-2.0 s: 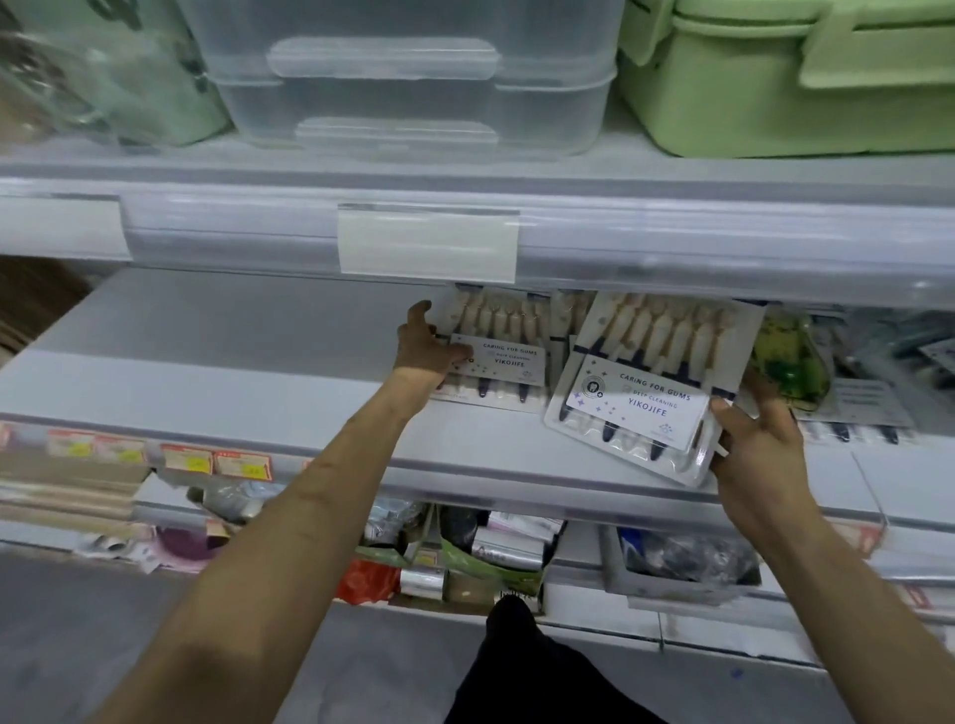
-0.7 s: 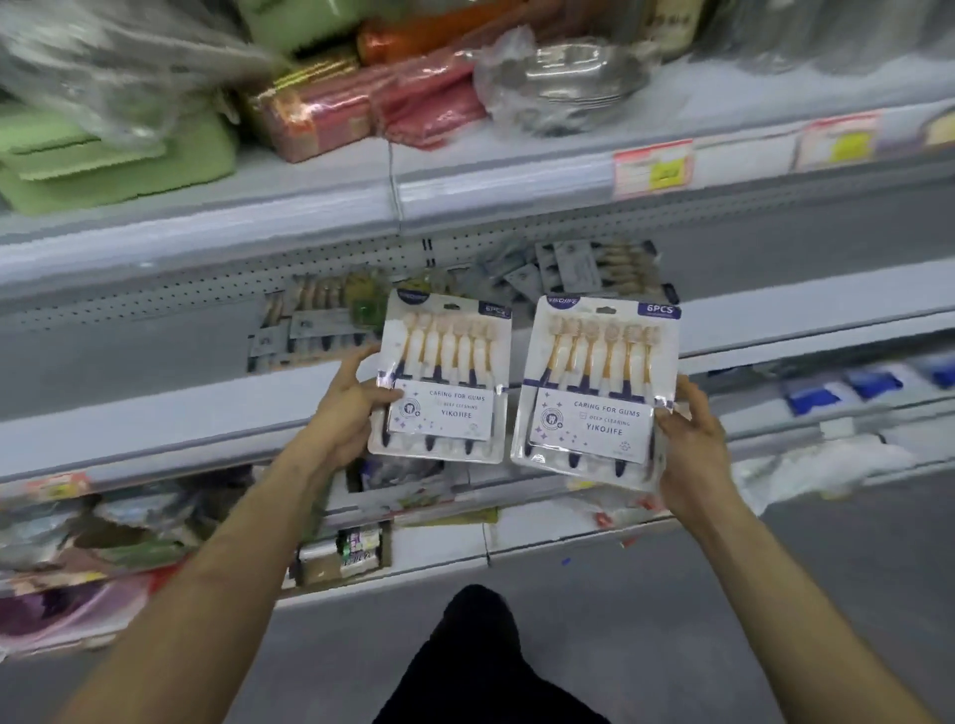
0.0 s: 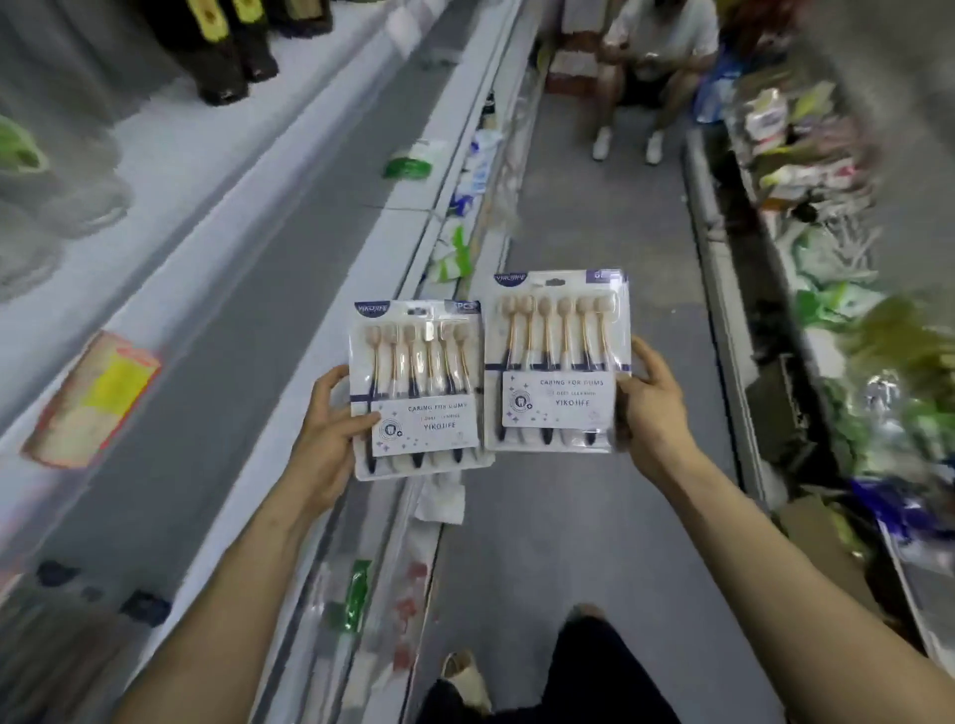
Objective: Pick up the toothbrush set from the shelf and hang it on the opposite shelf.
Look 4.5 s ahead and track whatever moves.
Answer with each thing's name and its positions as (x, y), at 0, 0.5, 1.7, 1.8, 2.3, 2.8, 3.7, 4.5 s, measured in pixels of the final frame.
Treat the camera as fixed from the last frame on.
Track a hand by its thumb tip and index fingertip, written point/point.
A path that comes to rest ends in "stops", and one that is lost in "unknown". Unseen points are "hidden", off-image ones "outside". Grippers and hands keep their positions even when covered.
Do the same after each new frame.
six-pack toothbrush set: (557, 361) (723, 230) (873, 60) (894, 47) (932, 10) outside outside outside
six-pack toothbrush set: (419, 388) (596, 186) outside outside outside outside outside outside
left hand: (379, 423)/(363, 372) (546, 218)/(546, 176) (762, 23)/outside (782, 12)/outside outside outside outside outside
right hand: (611, 377)/(617, 337) (770, 241)/(787, 212) (887, 75)/(913, 55) (904, 63)/(934, 42) (934, 26)/outside outside outside outside

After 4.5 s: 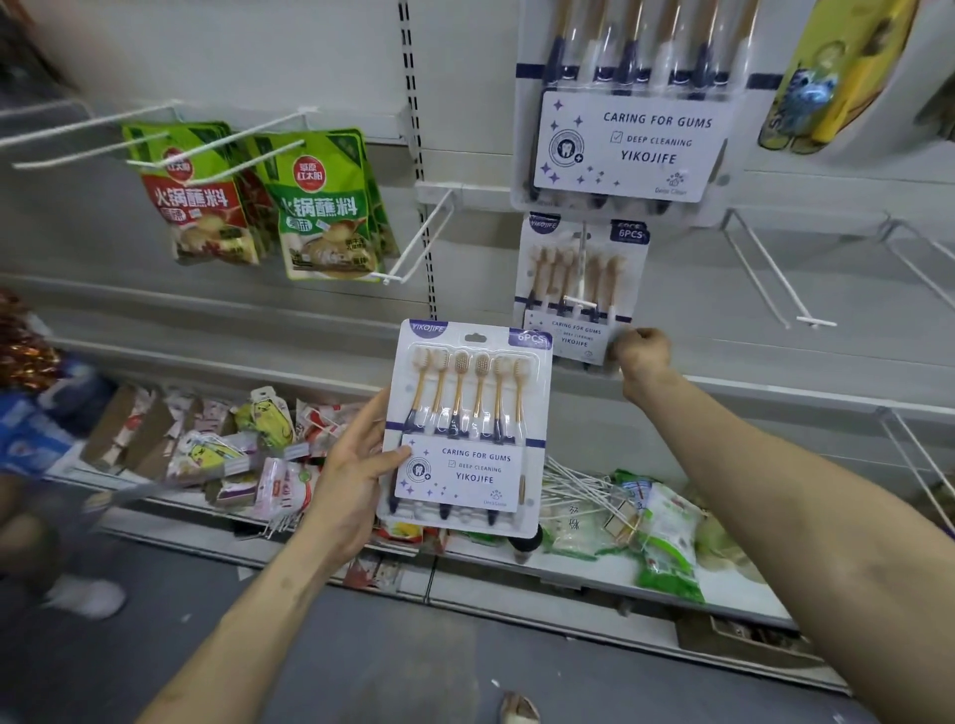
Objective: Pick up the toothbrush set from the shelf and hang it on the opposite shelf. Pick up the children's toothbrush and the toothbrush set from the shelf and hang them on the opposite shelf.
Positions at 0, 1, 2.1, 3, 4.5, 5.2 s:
six-pack toothbrush set: (467, 427) (553, 448) (577, 299) (595, 304) hidden hidden
left hand: (408, 458)/(396, 394) (467, 417)/(476, 409) (507, 303)/(513, 302) (721, 524)/(700, 464) unknown
right hand: (623, 333)/(616, 340) (643, 427)/(634, 415) (632, 306)/(626, 309) (779, 544)/(801, 501) unknown

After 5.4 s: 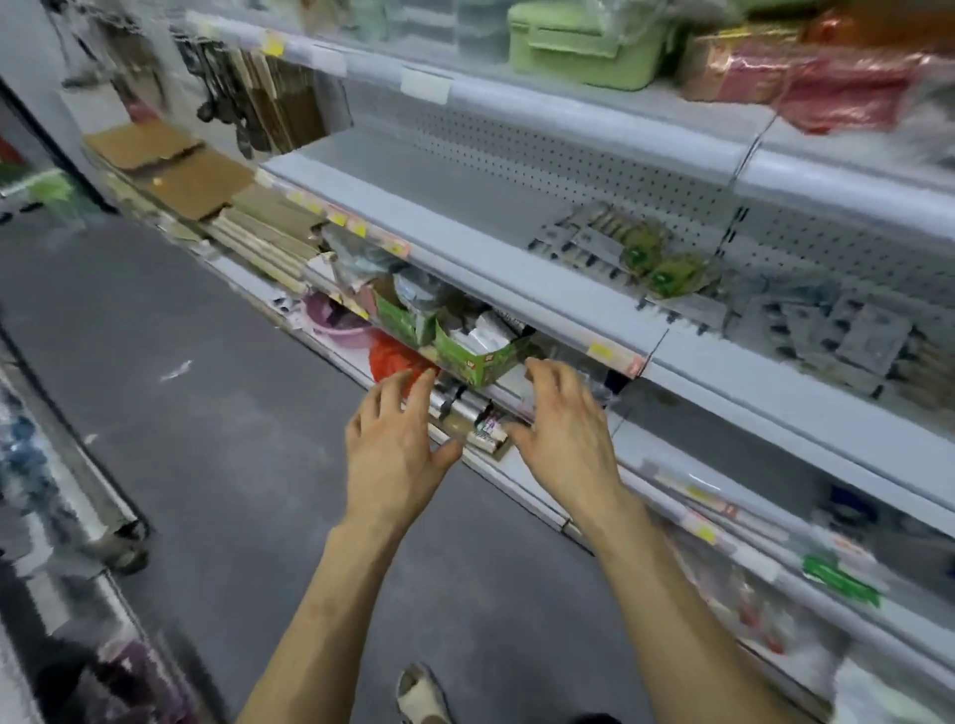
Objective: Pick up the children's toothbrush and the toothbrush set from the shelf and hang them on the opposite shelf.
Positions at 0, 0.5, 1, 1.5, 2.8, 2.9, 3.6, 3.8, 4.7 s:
six-pack toothbrush set: (604, 243) (604, 243) (604, 243) (604, 243) (560, 255) (572, 259) (867, 532) outside hidden
yellow and green children's toothbrush pack: (679, 275) (679, 275) (679, 275) (679, 275) (633, 300) (640, 304) outside outside hidden
left hand: (459, 436)/(425, 372) (516, 311)/(510, 260) (555, 254)/(553, 237) (580, 238)/(574, 224) (519, 262)/(527, 244) (527, 264)/(536, 242) (800, 483)/(840, 461) outside unknown
right hand: (511, 424)/(533, 361) (565, 333)/(599, 289) (631, 286)/(657, 282) (658, 278)/(697, 266) (636, 321)/(653, 298) (643, 332)/(663, 305) outside outside unknown

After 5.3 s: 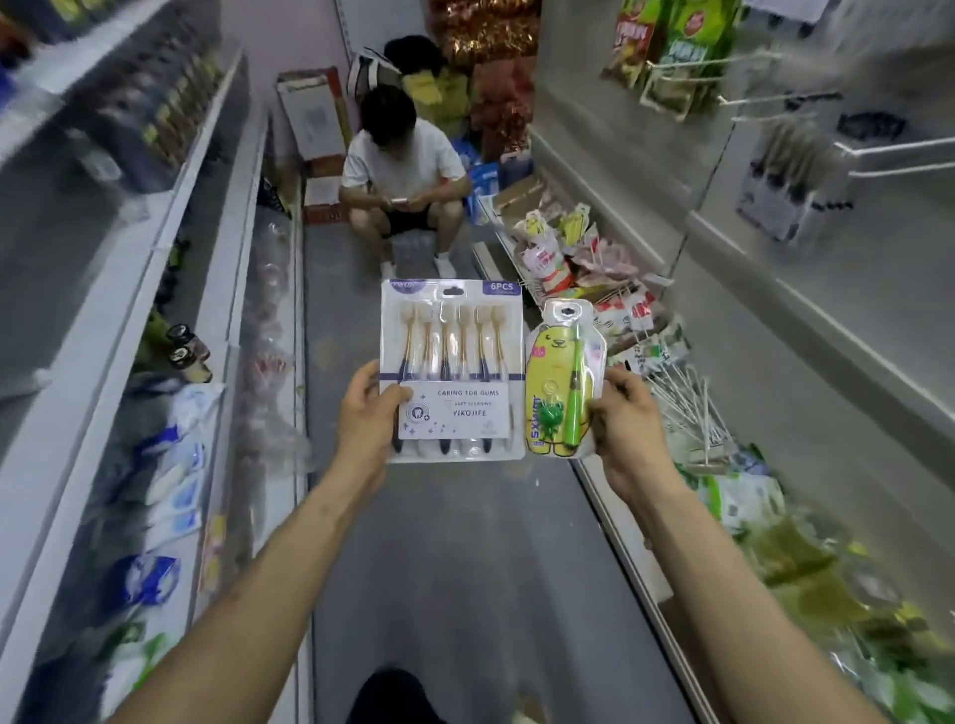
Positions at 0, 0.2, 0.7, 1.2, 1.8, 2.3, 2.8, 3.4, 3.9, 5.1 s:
six-pack toothbrush set: (452, 369) (468, 305) (512, 202) (617, 196) (663, 175) (664, 173) (681, 173) (761, 167) (776, 168) (776, 168)
yellow and green children's toothbrush pack: (563, 381) (557, 318) (570, 230) (674, 228) (742, 241) (738, 254) (732, 254) (748, 252) (727, 248) outside
left hand: (405, 393)/(397, 363) (427, 325)/(423, 302) (482, 209)/(488, 191) (590, 198)/(599, 181) (630, 175)/(644, 159) (631, 174)/(644, 158) (647, 175)/(662, 155) (716, 172)/(730, 154) (705, 190)/(711, 186) outside
right hand: (593, 410)/(589, 378) (579, 344)/(579, 317) (579, 253)/(592, 235) (675, 252)/(694, 234) (721, 265)/(755, 254) (726, 276)/(761, 266) (729, 276)/(756, 262) (736, 273)/(769, 260) (720, 273)/(750, 255) outside

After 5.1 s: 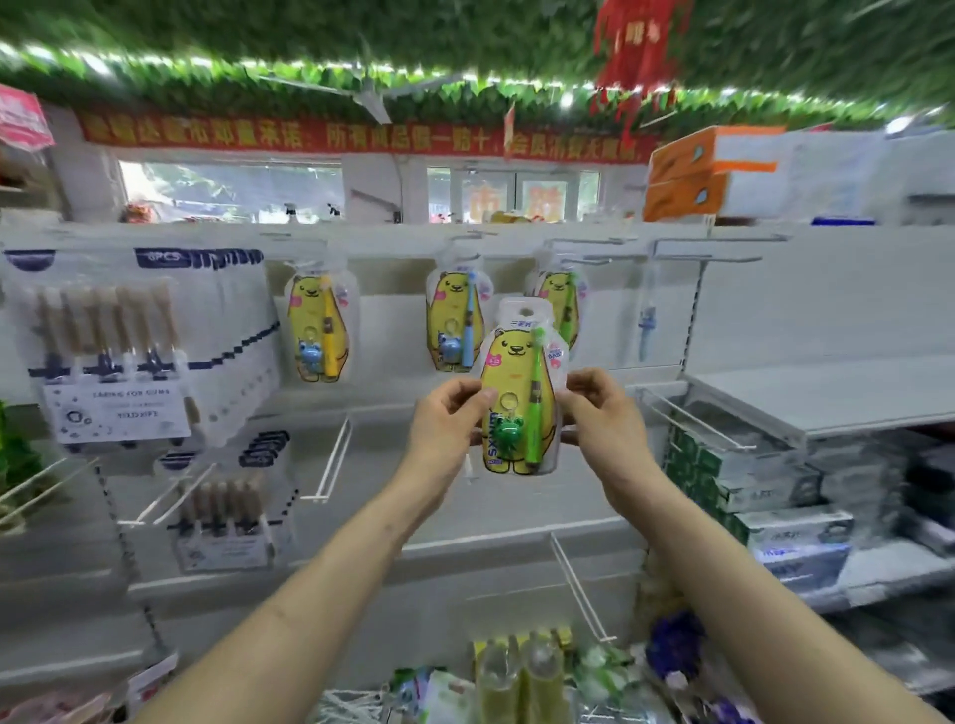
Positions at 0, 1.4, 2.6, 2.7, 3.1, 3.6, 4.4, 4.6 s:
yellow and green children's toothbrush pack: (522, 390) (603, 328) (585, 311) (585, 311) hidden hidden hidden hidden
left hand: (489, 390)/(496, 390) (568, 326)/(576, 329) (776, 409)/(758, 379) (848, 435)/(827, 400) outside outside outside outside
right hand: (560, 393)/(555, 386) (635, 324)/(625, 322) (797, 413)/(790, 389) (879, 441)/(873, 411) outside outside unknown

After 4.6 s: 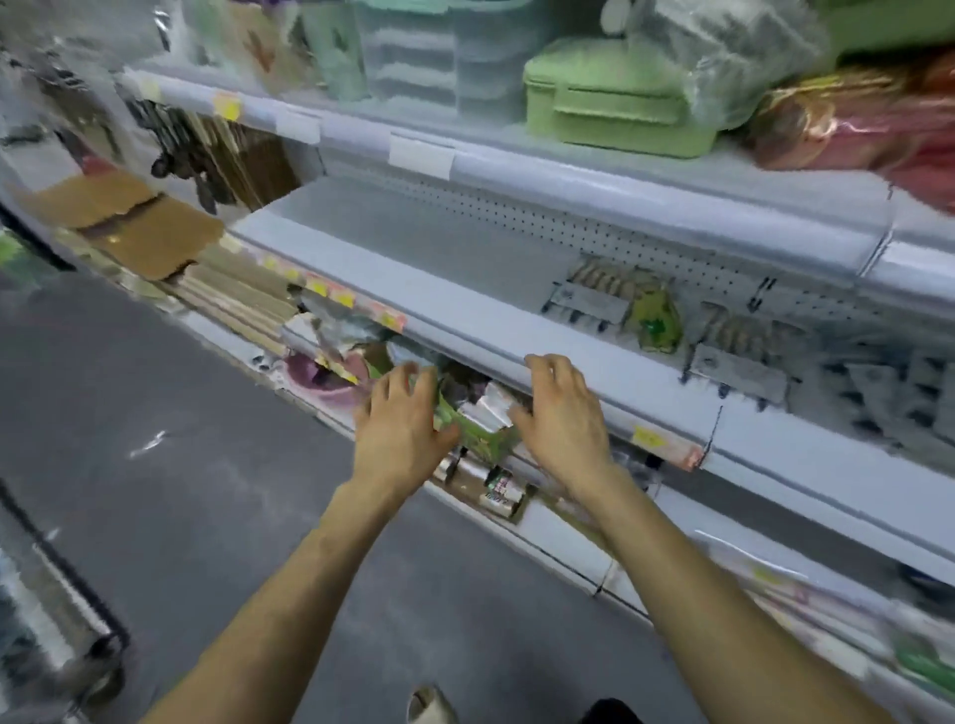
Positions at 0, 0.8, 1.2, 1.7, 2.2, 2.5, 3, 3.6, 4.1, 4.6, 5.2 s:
six-pack toothbrush set: (592, 296) (592, 296) (592, 296) (596, 300) (576, 305) (565, 315) (647, 422) outside hidden hidden hidden
yellow and green children's toothbrush pack: (654, 318) (654, 318) (654, 318) (661, 316) (650, 327) (647, 344) (755, 505) outside hidden hidden hidden
left hand: (456, 428)/(428, 380) (575, 315)/(555, 283) (585, 314)/(559, 276) (569, 302)/(561, 292) (543, 311)/(541, 293) (523, 318)/(518, 297) (594, 409)/(602, 378) outside unknown
right hand: (514, 411)/(531, 365) (657, 338)/(687, 323) (640, 337)/(685, 315) (662, 330)/(697, 306) (659, 349)/(660, 332) (655, 377)/(673, 353) (745, 557)/(793, 528) outside unknown

